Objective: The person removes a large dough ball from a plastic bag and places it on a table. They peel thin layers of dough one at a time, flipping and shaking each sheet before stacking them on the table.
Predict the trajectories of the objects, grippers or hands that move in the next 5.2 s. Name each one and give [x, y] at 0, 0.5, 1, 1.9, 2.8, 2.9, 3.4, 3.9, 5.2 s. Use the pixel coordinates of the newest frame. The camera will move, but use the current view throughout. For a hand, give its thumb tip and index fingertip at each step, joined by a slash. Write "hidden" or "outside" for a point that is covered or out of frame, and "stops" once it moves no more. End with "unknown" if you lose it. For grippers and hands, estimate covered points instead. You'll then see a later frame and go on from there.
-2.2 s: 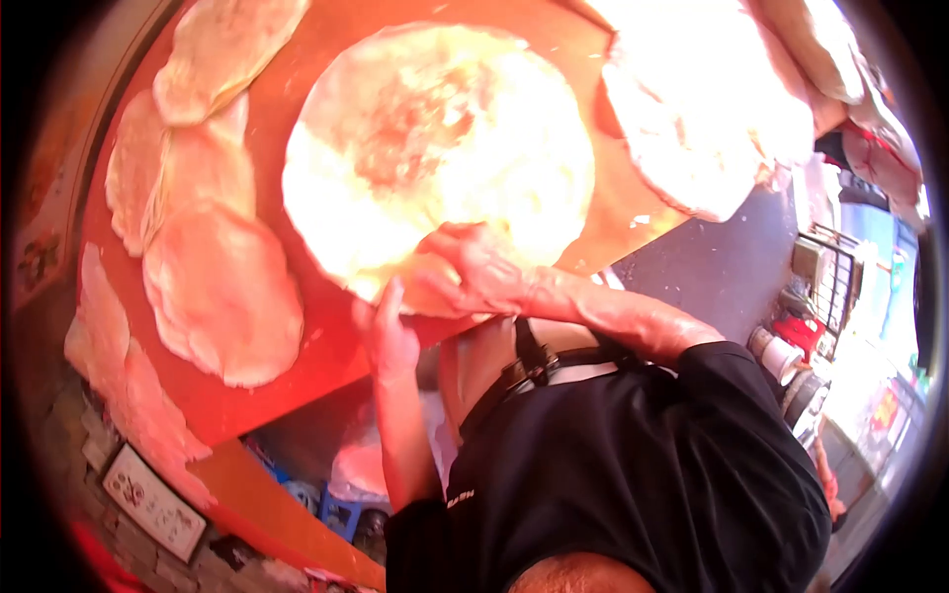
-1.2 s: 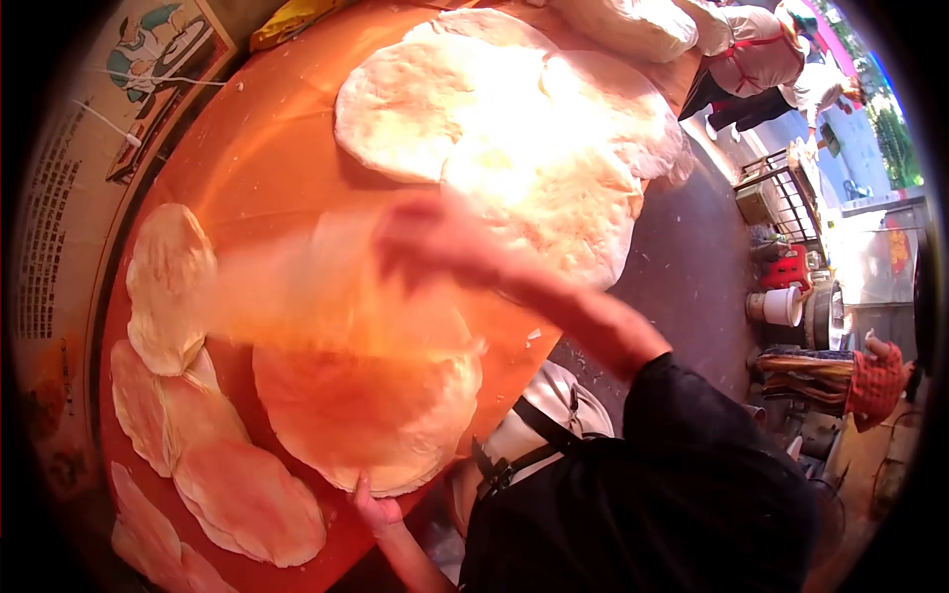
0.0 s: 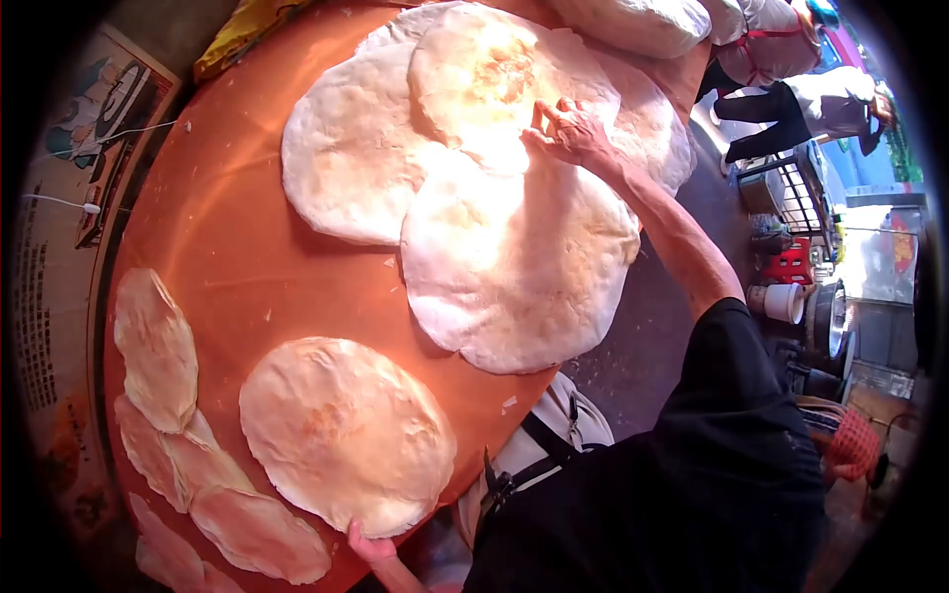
stack of thin dough sheets: [348, 434] [332, 450] [337, 459] [333, 479] [354, 432] [355, 433] [355, 435] [334, 445] [354, 443]
thin round dough sheet: hidden [338, 429] [344, 432] [340, 446] [436, 236] [470, 177] [301, 38] hidden [306, 91]
thin round dough sheet: hidden hidden hidden hidden [354, 432] [355, 433] [355, 435] [333, 443] [205, 181]
left hand: [354, 521]/[347, 500] [351, 522]/[332, 502] [347, 518]/[333, 502] [347, 529]/[340, 511] [360, 520]/[345, 501] [360, 521]/[345, 502] [357, 524]/[349, 504] [347, 519]/[325, 499] [351, 533]/[344, 509]
right hand: [526, 137]/[541, 115] [366, 516]/[350, 491] [366, 508]/[368, 499] [358, 521]/[355, 509] [531, 115]/[515, 100] [524, 32]/[508, 33] outside [355, 501]/[346, 479] [273, 15]/[266, 24]

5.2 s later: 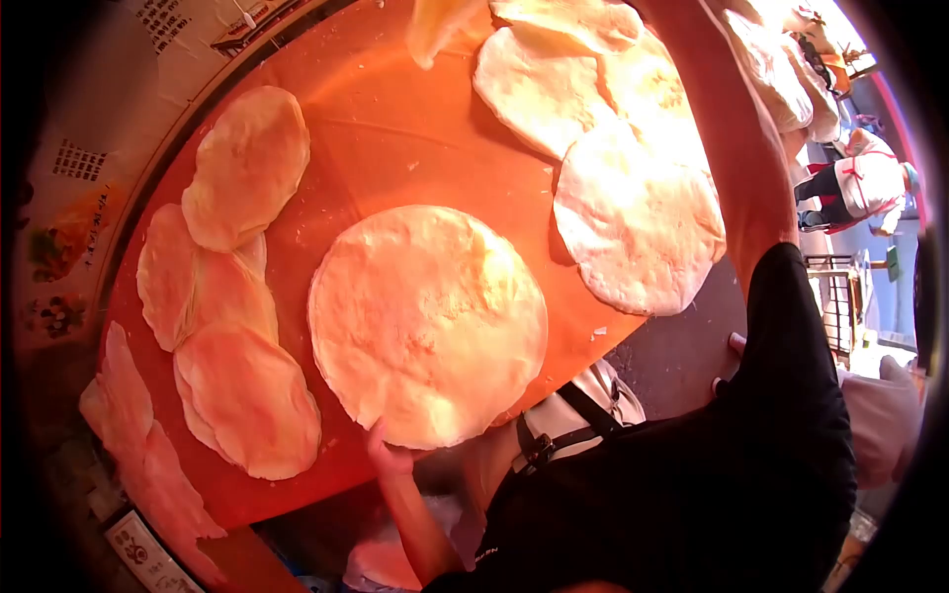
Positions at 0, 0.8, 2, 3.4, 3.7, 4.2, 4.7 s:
stack of thin dough sheets: [429, 325] [416, 325] [417, 328] [400, 338] stops
thin round dough sheet: [429, 325] [420, 314] [538, 130] [539, 151] stops
thin round dough sheet: hidden hidden [417, 327] [397, 335] stops
left hand: [377, 422]/[377, 396] [386, 397]/[375, 372] [365, 424]/[360, 393] [370, 405]/[375, 389] [373, 403]/[377, 390] [380, 392]/[386, 389] [376, 398]/[384, 393]
right hand: outside [417, 379]/[419, 379] [542, 229]/[538, 234] [401, 410]/[400, 379] [403, 412]/[402, 382] [380, 387]/[388, 375] [376, 390]/[386, 379]

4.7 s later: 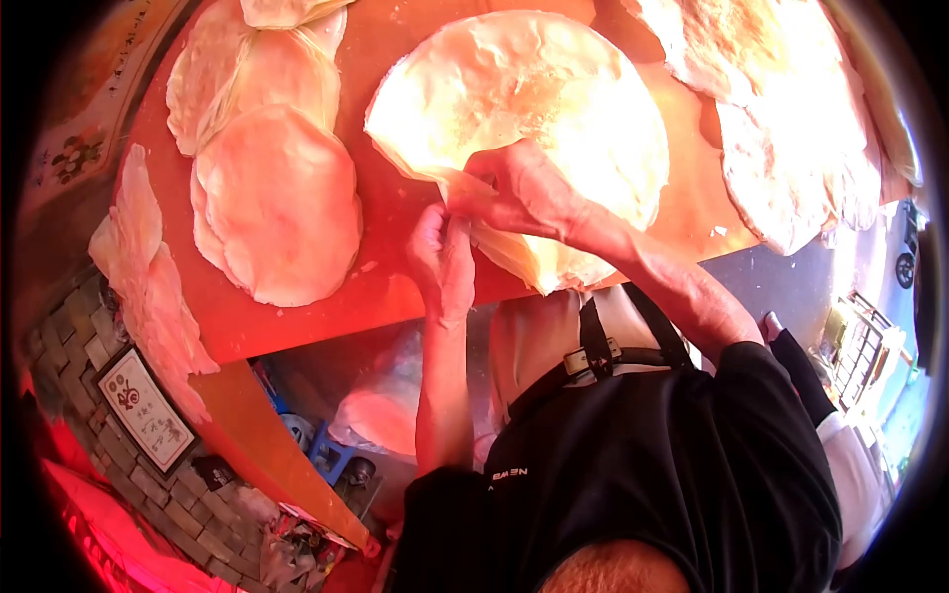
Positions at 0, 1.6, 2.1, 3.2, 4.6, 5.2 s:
stack of thin dough sheets: [519, 133] [514, 162] [535, 124] [479, 181] [509, 156] [496, 174]
thin round dough sheet: [519, 129] hidden outside stops
thin round dough sheet: hidden [502, 176] [515, 141] [830, 99] [839, 87] [839, 87]
thin round dough sheet: hidden hidden hidden [491, 173] [529, 147] [516, 172]
left hand: [458, 213]/[470, 210] [409, 254]/[419, 231] [463, 211]/[445, 189] [396, 250]/[403, 231] [423, 230]/[412, 205] [401, 240]/[393, 217]

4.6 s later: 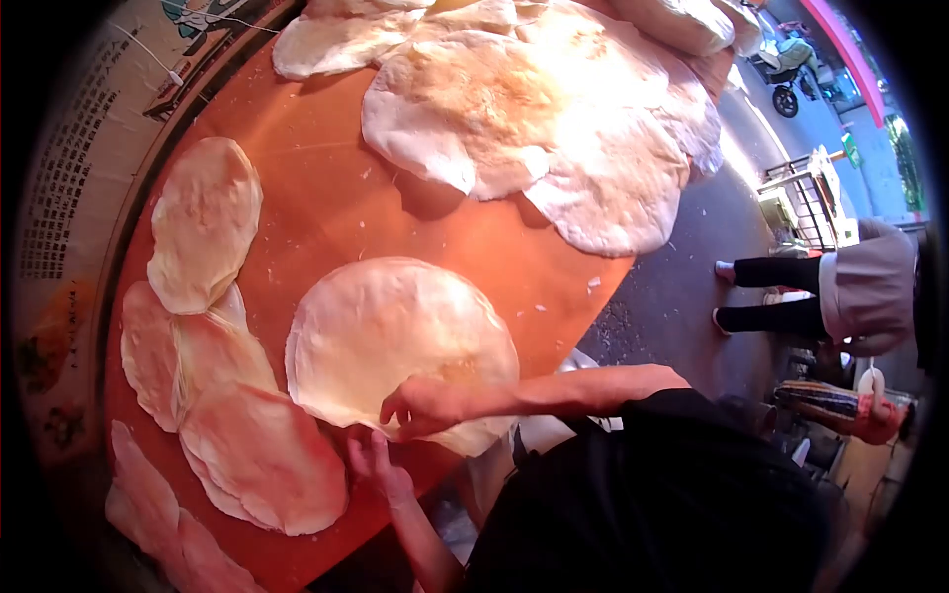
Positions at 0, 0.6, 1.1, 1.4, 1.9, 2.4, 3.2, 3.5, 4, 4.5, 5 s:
stack of thin dough sheets: [403, 350] [405, 365] [402, 393] [403, 383] hidden hidden hidden hidden hidden hidden hidden
stack of thin dough sheets: [205, 224] [205, 224] [205, 224] [205, 224] [205, 224] [205, 224] [205, 236] [209, 213] [324, 343] [326, 348] [333, 351]
thin round dough sheet: [403, 347] [409, 364] [470, 278] [568, 179] [612, 203] [612, 203] hidden hidden hidden hidden hidden
thin round dough sheet: hidden hidden [395, 398] [396, 380] [399, 328] [443, 169] stops
left hand: [377, 435]/[361, 419] [370, 446]/[356, 431] [358, 460]/[342, 439] [359, 456]/[340, 434] [308, 326]/[332, 264] [472, 310]/[458, 290] [388, 454]/[371, 439] [364, 465]/[351, 451] [274, 452]/[287, 417] [297, 458]/[298, 423] [316, 447]/[306, 428]
right hand: [401, 438]/[389, 418] [406, 444]/[402, 413] [523, 240]/[515, 242] [654, 164]/[665, 154] [387, 353]/[361, 294] [571, 155]/[592, 123] [247, 285]/[228, 265] [232, 242]/[225, 237] [350, 443]/[350, 436] [346, 446]/[342, 435] [344, 413]/[335, 408]

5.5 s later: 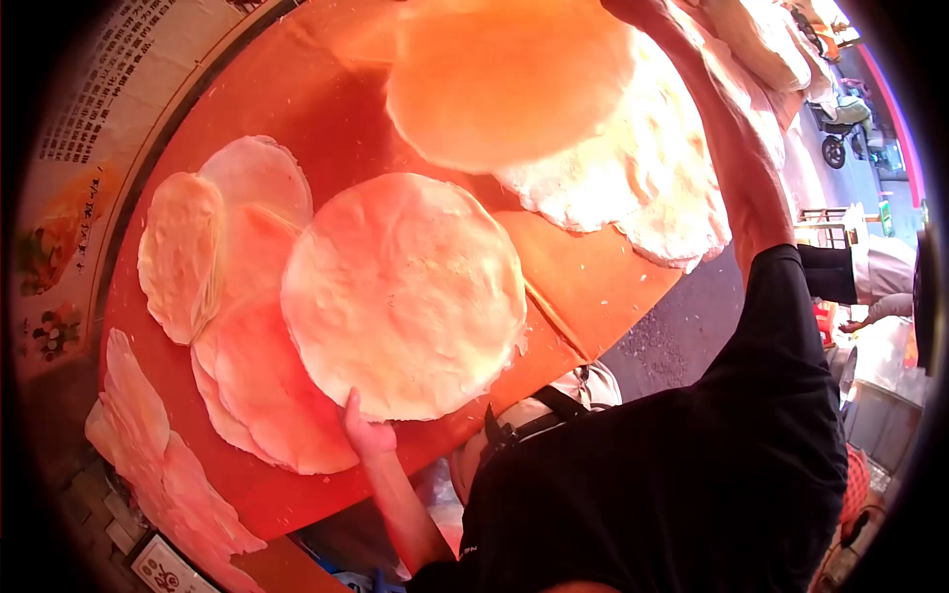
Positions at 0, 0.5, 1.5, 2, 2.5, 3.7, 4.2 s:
stack of thin dough sheets: [403, 295] [374, 307] [375, 313] [352, 297] [339, 333] hidden hidden
thin round dough sheet: [403, 295] [392, 291] [368, 52] [425, 10] [425, 10] [425, 10] hidden
thin round dough sheet: hidden hidden [371, 312] [350, 297] [341, 328] [586, 152] hidden
thin round dough sheet: hidden hidden hidden hidden hidden [415, 277] [573, 206]
left hand: [351, 393]/[348, 372] [362, 380]/[354, 351] [349, 406]/[352, 387] [358, 425]/[350, 377] [364, 403]/[358, 362] [384, 394]/[384, 322] [369, 431]/[366, 415]
right hand: outside [417, 350]/[412, 337] outside [397, 365]/[378, 326] [398, 398]/[391, 364] [491, 326]/[473, 297] [663, 219]/[677, 193]

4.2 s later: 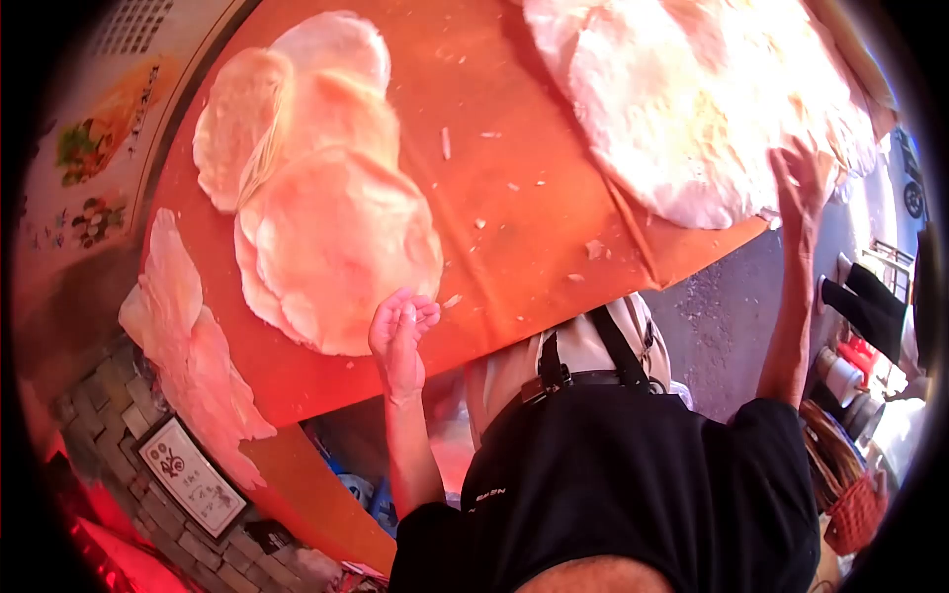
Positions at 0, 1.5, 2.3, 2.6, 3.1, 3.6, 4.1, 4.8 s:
stack of thin dough sheets: [344, 249] [389, 271] [391, 265] [390, 264] [399, 270] [421, 271] [390, 268] [393, 265]
thin round dough sheet: hidden [372, 285] [366, 284] [368, 280] [369, 292] [617, 139] [537, 198] [537, 198]
thin round dough sheet: hidden hidden hidden hidden hidden [417, 274] [373, 279] [375, 275]
left hand: [407, 307]/[408, 291] [319, 354]/[337, 319] [355, 335]/[353, 312] [360, 335]/[359, 317] [364, 350]/[361, 328] [362, 350]/[367, 331] [356, 346]/[366, 328] [361, 339]/[371, 332]
right hand: [764, 152]/[778, 133] [472, 275]/[481, 230] [396, 337]/[397, 326] [381, 349]/[386, 340] [388, 307]/[389, 305] [774, 131]/[794, 129] [383, 365]/[384, 341] [376, 342]/[382, 327]

